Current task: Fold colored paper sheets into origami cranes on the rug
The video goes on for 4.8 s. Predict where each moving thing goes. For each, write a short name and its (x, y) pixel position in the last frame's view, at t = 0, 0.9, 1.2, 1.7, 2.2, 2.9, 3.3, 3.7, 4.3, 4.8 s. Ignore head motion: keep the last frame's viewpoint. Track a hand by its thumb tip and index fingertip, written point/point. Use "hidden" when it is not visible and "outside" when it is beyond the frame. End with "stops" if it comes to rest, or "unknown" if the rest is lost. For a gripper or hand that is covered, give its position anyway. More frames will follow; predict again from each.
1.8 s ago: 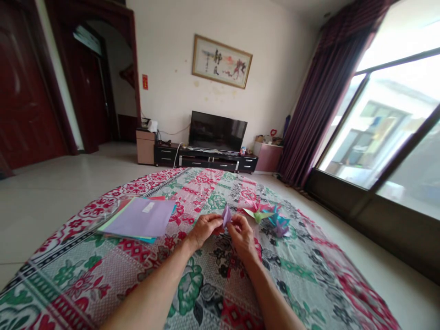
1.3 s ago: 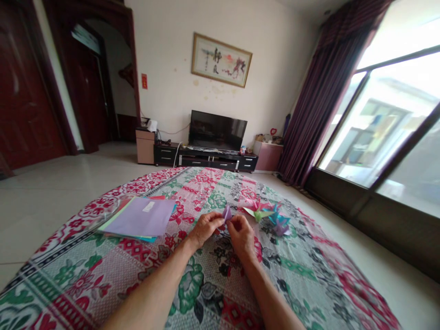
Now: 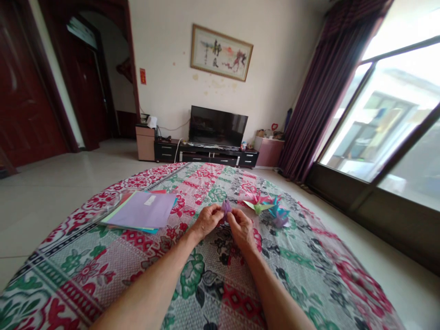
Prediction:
left hand: (225, 211)/(226, 214) (225, 208)/(226, 207) (225, 209)/(228, 207) (222, 208)/(222, 209) (221, 207)/(221, 208) (221, 207)/(220, 209) (220, 206)/(219, 208) (220, 205)/(218, 207) (220, 205)/(219, 206) (222, 208)/(221, 209)
right hand: (228, 213)/(226, 213) (227, 214)/(225, 215) (230, 211)/(228, 204) (231, 211)/(229, 211) (233, 209)/(231, 210) (232, 210)/(232, 209) (233, 210)/(232, 209) (233, 212)/(233, 212) (239, 207)/(227, 212) (226, 213)/(221, 215)

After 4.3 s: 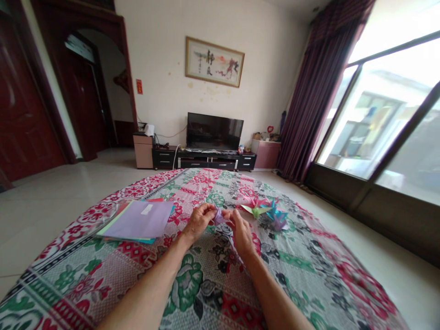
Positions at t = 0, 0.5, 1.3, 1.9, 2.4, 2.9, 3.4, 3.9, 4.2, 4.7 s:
right hand: (235, 212)/(225, 218) (223, 219)/(218, 220) (227, 217)/(225, 214) (228, 216)/(226, 216) (232, 214)/(231, 215) (232, 213)/(234, 214) (228, 217)/(230, 214) stops

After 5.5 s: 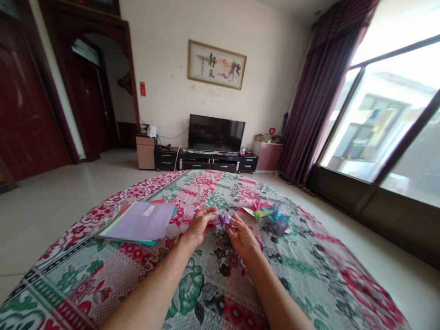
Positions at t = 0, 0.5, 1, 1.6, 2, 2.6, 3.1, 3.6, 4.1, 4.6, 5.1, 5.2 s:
left hand: (216, 216)/(216, 210) (214, 214)/(212, 209) (213, 215)/(213, 208) (214, 215)/(212, 209) (214, 215)/(213, 209) (214, 214)/(213, 208) (215, 215)/(213, 208) (213, 217)/(213, 210) (217, 214)/(216, 210) (221, 216)/(222, 217) stops

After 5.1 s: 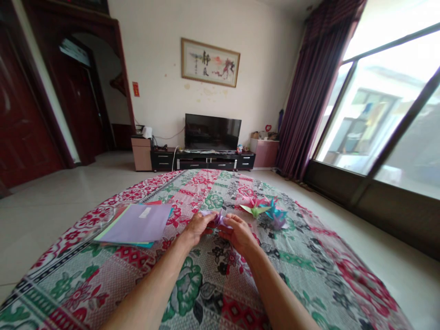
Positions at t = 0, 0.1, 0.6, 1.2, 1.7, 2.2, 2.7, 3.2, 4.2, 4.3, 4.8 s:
light purple origami crane: (218, 220) (218, 220) (217, 221) (214, 224) (220, 217) (219, 216) (218, 215) (220, 221) (216, 217) (215, 218) (210, 215)
left hand: (218, 214)/(219, 214) (218, 214)/(219, 215) (218, 213)/(217, 217) (216, 219)/(212, 226) (220, 218)/(222, 214) (217, 214)/(219, 214) (217, 214)/(218, 214) (217, 219)/(221, 218) (215, 208)/(218, 214) (215, 209)/(216, 216) (207, 205)/(207, 213)
right hand: (224, 220)/(228, 217) (223, 219)/(226, 217) (221, 221)/(223, 219) (218, 223)/(218, 222) (224, 217)/(223, 216) (226, 217)/(227, 217) (225, 217)/(225, 217) (226, 217)/(219, 213) (221, 219)/(221, 218) stops

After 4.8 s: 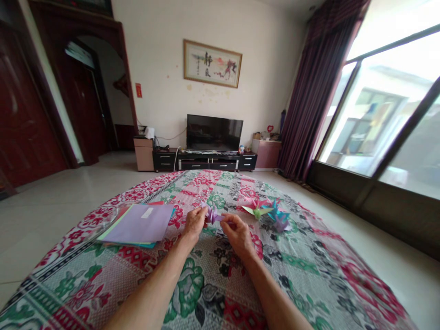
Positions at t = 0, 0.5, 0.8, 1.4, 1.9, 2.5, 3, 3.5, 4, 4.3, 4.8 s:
light purple origami crane: (212, 216) (219, 218) (222, 220) (222, 218) (221, 219) (221, 222) (223, 222) (222, 220) stops
left hand: (209, 206)/(209, 214) (216, 212)/(216, 217) (221, 215)/(220, 217) (217, 213)/(218, 216) (218, 214)/(218, 217) (221, 215)/(220, 220) (223, 217)/(224, 217) (221, 220)/(224, 215) (218, 213)/(219, 214) (217, 212)/(216, 213) (217, 211)/(215, 212)
right hand: (222, 222)/(222, 222) (226, 217)/(232, 212) (226, 218)/(230, 214) (227, 216)/(231, 216) (228, 217)/(231, 216) (226, 218)/(229, 218) (226, 219)/(229, 219) (227, 219)/(229, 219) (227, 216)/(228, 217) (228, 216)/(230, 217) (229, 215)/(232, 219)

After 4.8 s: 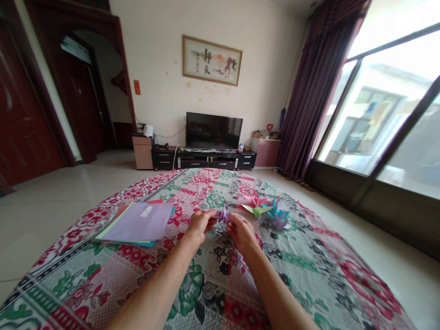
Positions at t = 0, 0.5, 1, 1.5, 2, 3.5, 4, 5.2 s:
left hand: (217, 210)/(215, 211) (215, 209)/(212, 210) (213, 208)/(211, 209) (210, 210)/(209, 207) (208, 207)/(207, 205) (205, 207)/(205, 202) (208, 205)/(210, 202) (220, 215)/(225, 215)
right hand: (229, 214)/(232, 217) (231, 213)/(233, 215) (230, 213)/(234, 216) (231, 214)/(234, 215) (231, 214)/(235, 214) (230, 215)/(233, 213) (227, 216)/(226, 209) (227, 218)/(225, 211)

